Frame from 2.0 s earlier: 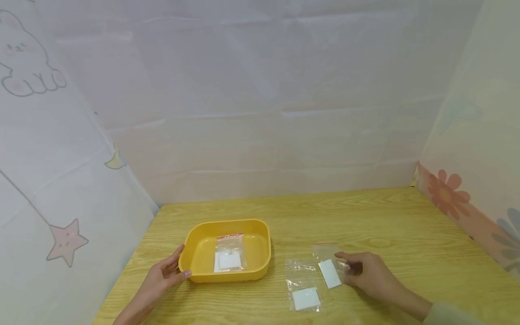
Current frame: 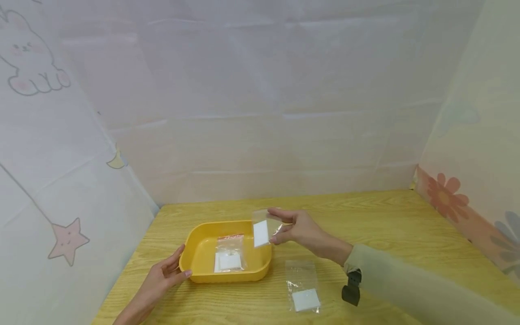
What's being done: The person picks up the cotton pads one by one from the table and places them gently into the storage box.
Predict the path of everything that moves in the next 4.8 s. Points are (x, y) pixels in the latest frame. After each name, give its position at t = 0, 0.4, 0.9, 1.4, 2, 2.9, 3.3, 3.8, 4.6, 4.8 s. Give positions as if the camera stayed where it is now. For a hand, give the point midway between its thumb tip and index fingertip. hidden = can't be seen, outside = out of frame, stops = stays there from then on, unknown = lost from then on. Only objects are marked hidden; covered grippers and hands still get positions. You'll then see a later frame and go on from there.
cotton pad in clear zip bag: (263, 229) (237, 237) (226, 249) (223, 256) stops
cotton pad in clear zip bag: (304, 290) (304, 290) (304, 290) (304, 290) (304, 290) (305, 288) (319, 275) (317, 274) (315, 280) (316, 281)
right hand: (273, 226) (244, 232) (233, 244) (232, 252) (243, 244) (319, 293) (331, 278) (331, 279) (331, 279) (330, 274)

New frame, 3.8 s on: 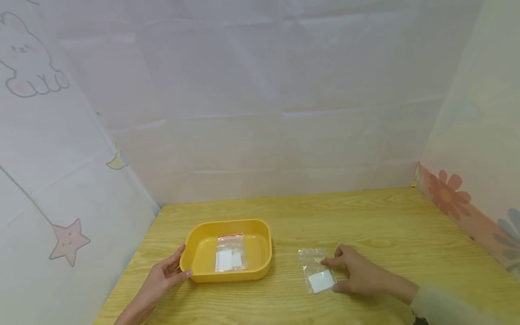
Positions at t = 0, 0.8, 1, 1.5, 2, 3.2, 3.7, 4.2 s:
cotton pad in clear zip bag: (318, 274) (316, 279) (316, 280) (322, 267) (312, 252) (241, 235) (231, 246) (228, 254)
right hand: (331, 278) (331, 278) (331, 273) (328, 266) (321, 249) (247, 231) (237, 242) (235, 252)

